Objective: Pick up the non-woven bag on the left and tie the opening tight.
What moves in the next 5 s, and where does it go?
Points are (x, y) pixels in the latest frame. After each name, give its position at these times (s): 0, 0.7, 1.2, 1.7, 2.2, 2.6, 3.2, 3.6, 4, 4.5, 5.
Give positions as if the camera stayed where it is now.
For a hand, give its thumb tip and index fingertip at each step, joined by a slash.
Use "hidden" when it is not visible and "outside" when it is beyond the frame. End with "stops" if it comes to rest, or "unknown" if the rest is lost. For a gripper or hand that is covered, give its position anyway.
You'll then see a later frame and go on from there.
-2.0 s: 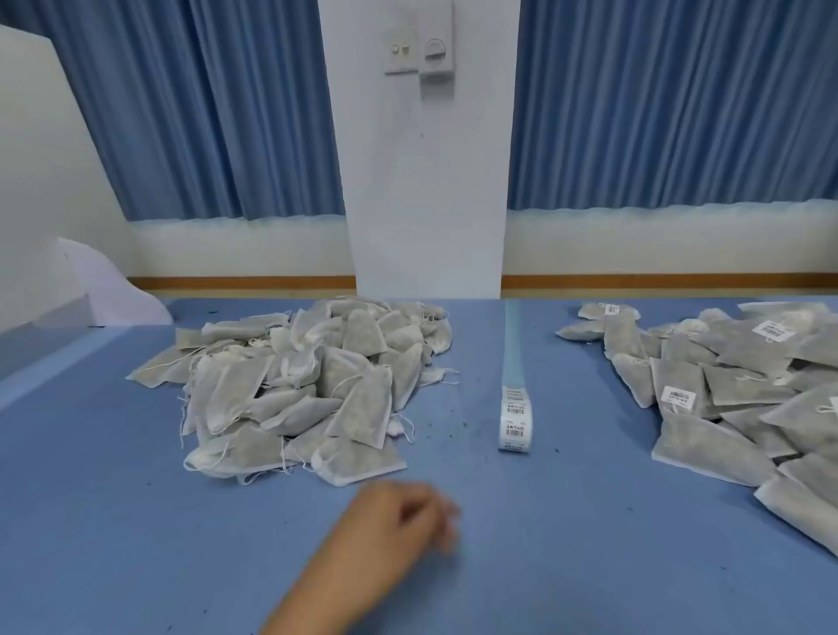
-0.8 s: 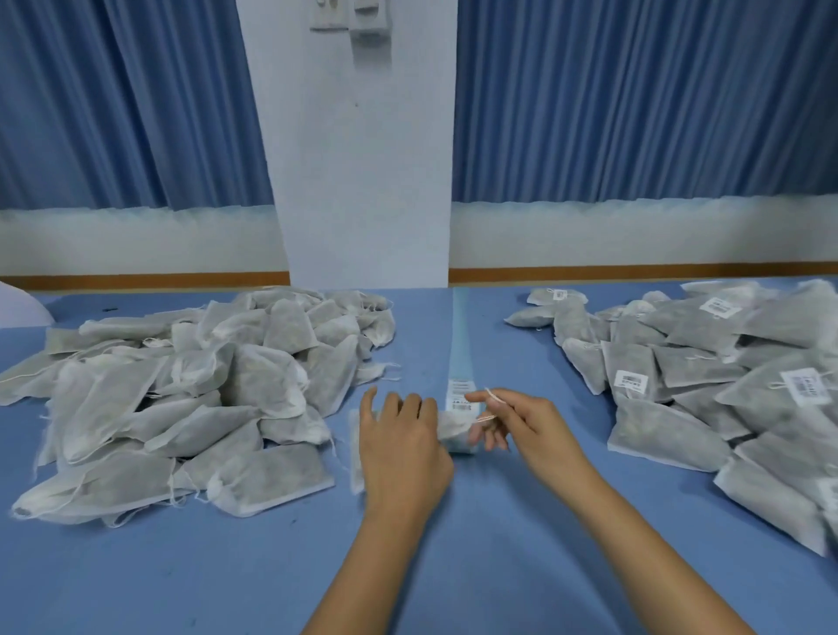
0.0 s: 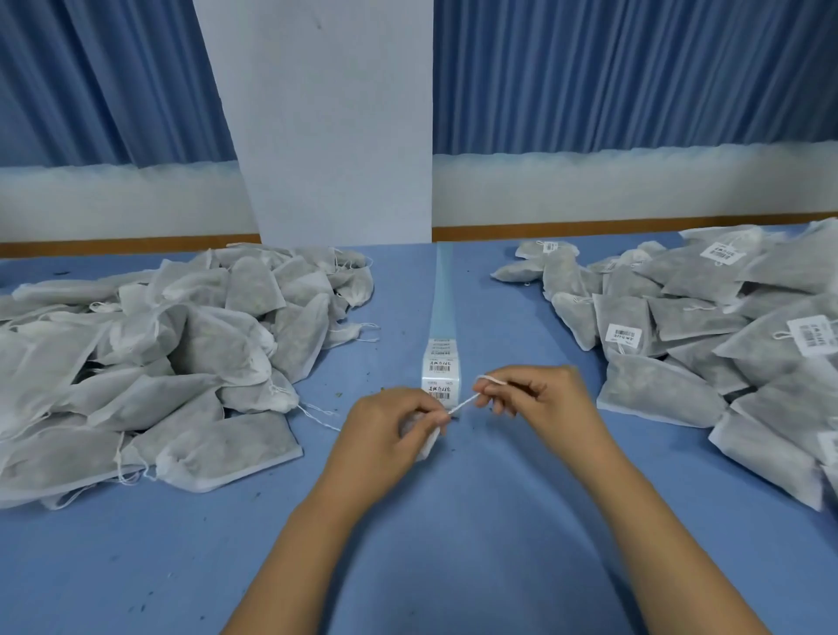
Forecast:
white non-woven drawstring bag: (424, 443) (403, 465) (428, 465) (413, 450) (421, 456) (432, 448) (427, 456) (425, 460) (418, 461) (391, 446) (390, 428)
left hand: (443, 408)/(446, 426) (434, 403)/(444, 391) (474, 448)/(476, 454) (447, 408)/(454, 415) (451, 421)/(459, 427) (461, 421)/(465, 423) (450, 406)/(459, 431) (451, 404)/(461, 426) (455, 408)/(456, 420) (404, 382)/(424, 387) (370, 358)/(393, 341)
right hand: (486, 385)/(473, 393) (469, 406)/(461, 407) (491, 374)/(486, 369) (454, 413)/(457, 397) (455, 419)/(450, 410) (467, 413)/(465, 421) (465, 406)/(466, 411) (458, 408)/(462, 409) (491, 381)/(488, 392) (500, 369)/(494, 382) (414, 431)/(410, 441)

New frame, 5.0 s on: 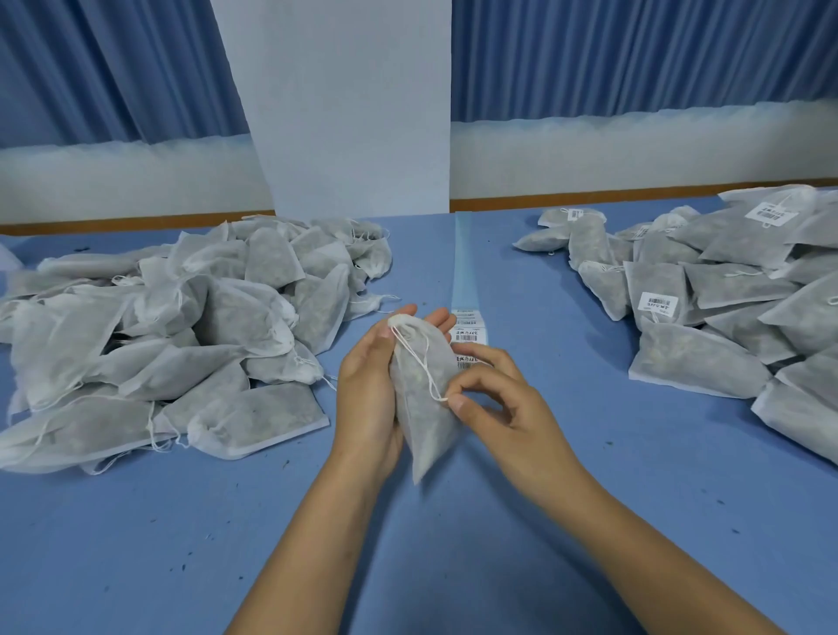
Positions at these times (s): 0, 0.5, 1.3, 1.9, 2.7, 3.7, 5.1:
white non-woven drawstring bag: (424, 395) (376, 354) (414, 419) (442, 307) (434, 313) (405, 372) (431, 367)
roll of barcode labels: (470, 348) (470, 348) (477, 377) (478, 379) (476, 386) (473, 349) (472, 312)
white barcode label: hidden hidden hidden (465, 318) (457, 326) (420, 317) (447, 326)
left hand: (397, 327)/(420, 309) (384, 338)/(353, 289) (432, 383)/(445, 333) (459, 318)/(459, 305) (454, 322)/(455, 314) (395, 314)/(412, 309) (436, 350)/(425, 294)
right hand: (444, 400)/(441, 410) (480, 347)/(501, 336) (479, 329)/(472, 328) (475, 325)/(465, 319) (462, 328)/(454, 322) (501, 287)/(489, 315) (453, 322)/(453, 312)

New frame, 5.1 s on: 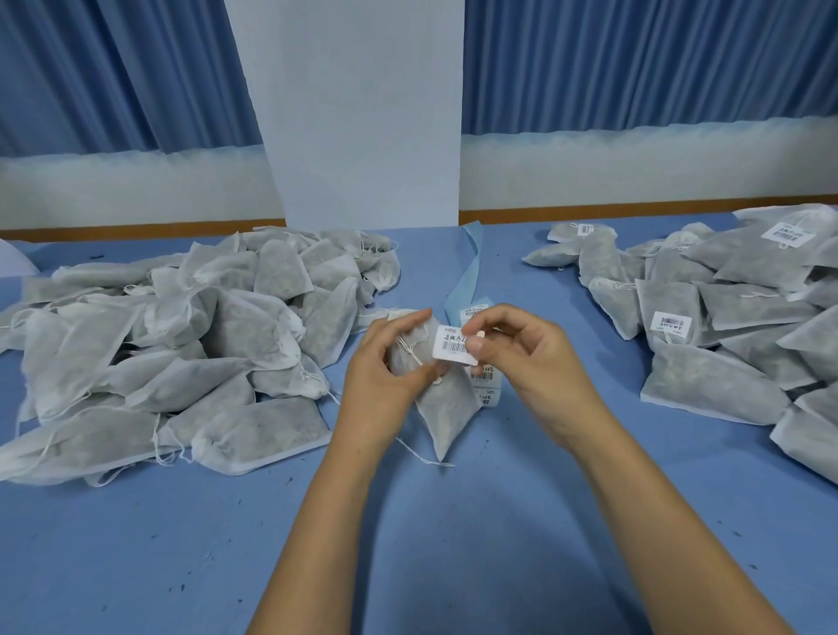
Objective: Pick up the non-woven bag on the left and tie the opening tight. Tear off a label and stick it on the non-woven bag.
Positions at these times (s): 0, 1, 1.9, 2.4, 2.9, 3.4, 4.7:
white non-woven drawstring bag: (439, 386) (442, 399) (421, 406) (437, 403) (437, 391) (437, 372) (757, 305)
white barcode label: (456, 346) (458, 321) (422, 380) (440, 372) (437, 365) (440, 341) (781, 284)
left hand: (444, 369)/(434, 312) (462, 380)/(437, 298) (417, 348)/(421, 346) (424, 347)/(440, 354) (431, 360)/(420, 304) (430, 337)/(436, 334) (616, 335)/(618, 320)
right hand: (462, 342)/(463, 332) (449, 355)/(475, 297) (422, 372)/(431, 369) (433, 369)/(448, 361) (444, 357)/(459, 354) (454, 344)/(449, 348) (603, 343)/(593, 335)

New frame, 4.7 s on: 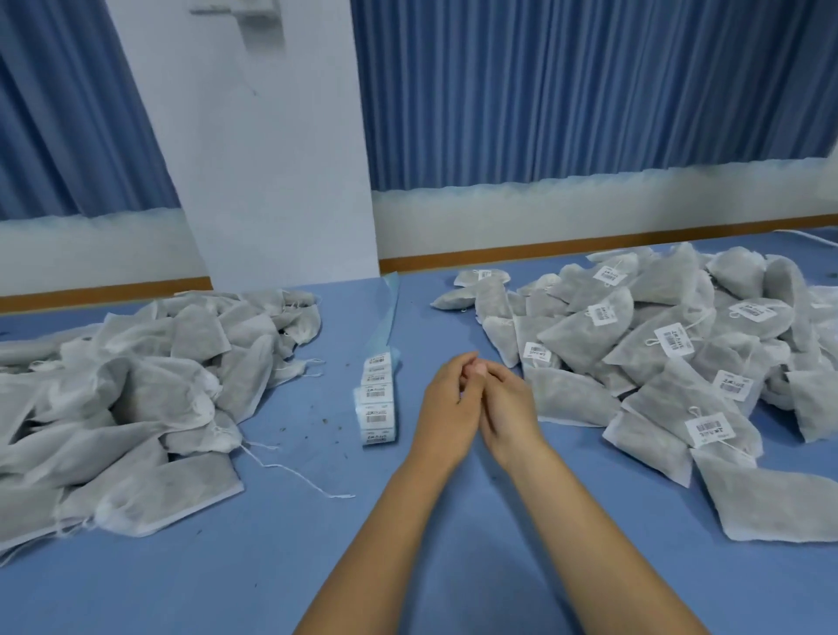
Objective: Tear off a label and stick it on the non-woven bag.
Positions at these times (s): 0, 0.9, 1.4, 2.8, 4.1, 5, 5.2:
white non-woven drawstring bag: (203, 436) (183, 444) (275, 432) (300, 464) (300, 473) (302, 478) (302, 480)
left hand: (472, 367)/(477, 354) (254, 443)/(258, 450) (323, 415)/(325, 422) (337, 406)/(339, 415) (336, 415)/(351, 409) (323, 432)/(356, 409) (325, 431)/(357, 400)
right hand: (467, 375)/(457, 369) (301, 482)/(306, 453) (356, 415)/(351, 422) (358, 408)/(354, 414) (363, 407)/(357, 415) (366, 398)/(356, 404) (373, 393)/(363, 400)

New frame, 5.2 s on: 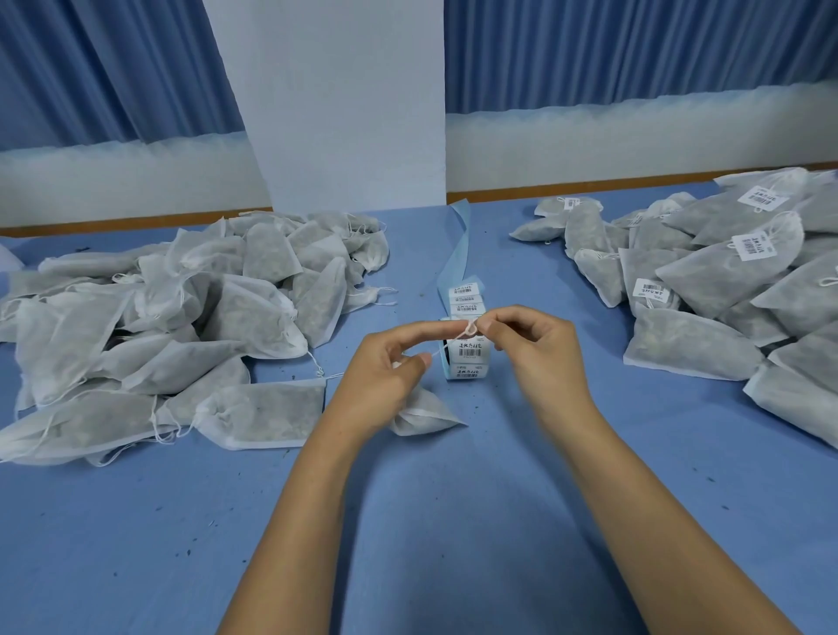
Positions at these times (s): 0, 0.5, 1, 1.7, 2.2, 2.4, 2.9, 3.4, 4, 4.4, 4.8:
white non-woven drawstring bag: (419, 410) (423, 425) (405, 424) (378, 364) (347, 369) (387, 353) (377, 327) (418, 302) (415, 292) (424, 303) (376, 312)
roll of barcode labels: (466, 350) (466, 350) (466, 350) (466, 350) (466, 350) (466, 350) (466, 350) (474, 358) (468, 373) (466, 380) (466, 380)
white barcode label: hidden hidden hidden hidden hidden hidden hidden (472, 316) (455, 315) (446, 338) (444, 324)
left hand: (422, 360)/(464, 327) (420, 384)/(475, 363) (416, 369)/(450, 356) (355, 326)/(382, 286) (322, 316)/(334, 256) (340, 299)/(387, 298) (403, 338)/(328, 263) (410, 345)/(455, 311) (428, 323)/(444, 310) (439, 331)/(449, 327) (394, 312)/(402, 309)
right hand: (480, 321)/(472, 327) (495, 315)/(486, 321) (518, 310)/(511, 310) (447, 339)/(444, 347) (401, 380)/(398, 391) (432, 357)/(426, 364) (473, 319)/(494, 304) (463, 386)/(471, 322) (458, 336)/(473, 320) (456, 338)/(448, 334) (456, 339)/(454, 328)

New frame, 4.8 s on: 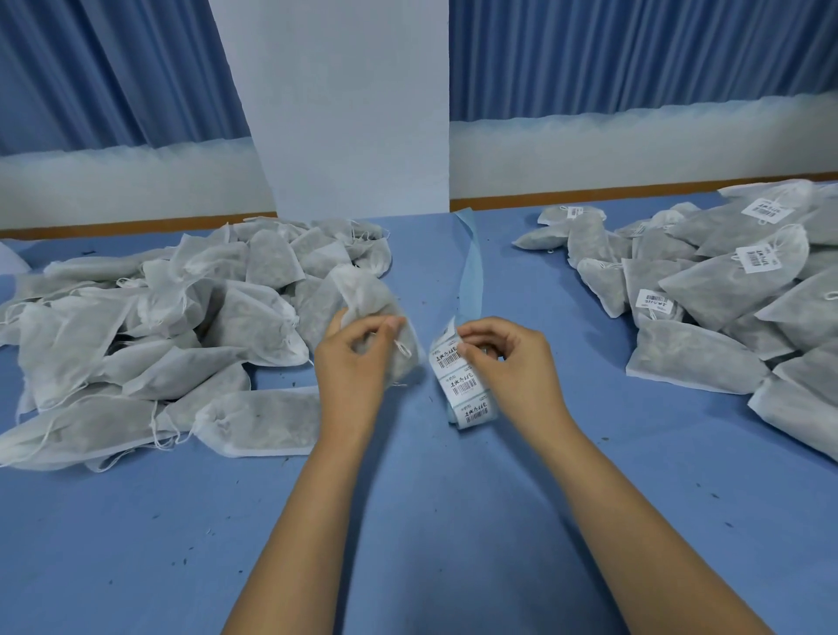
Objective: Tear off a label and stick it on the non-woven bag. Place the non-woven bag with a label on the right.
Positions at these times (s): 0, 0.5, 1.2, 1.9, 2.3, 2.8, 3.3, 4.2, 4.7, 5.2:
white non-woven drawstring bag: (377, 321) (379, 313) (403, 310) (406, 319) (423, 324) (428, 333) (437, 323) (624, 274) stops
white barcode label: (445, 334) (418, 329) (445, 333) (448, 332) (441, 345) (440, 349) (447, 339) (556, 299) (613, 278) (613, 278)
left hand: (395, 321)/(403, 318) (401, 329)/(409, 328) (425, 328)/(426, 324) (436, 346)/(435, 294) (447, 367)/(443, 296) (445, 345)/(441, 292) (434, 318)/(389, 277) (684, 317)/(610, 309) (543, 324)/(554, 313) (314, 396)/(310, 377)
right hand: (457, 349)/(455, 338) (456, 349)/(462, 339) (458, 312)/(442, 350) (455, 332)/(462, 354) (441, 351)/(458, 364) (448, 337)/(471, 323) (448, 342)/(453, 345) (688, 333)/(665, 331) (521, 337)/(520, 325) (398, 426)/(383, 408)

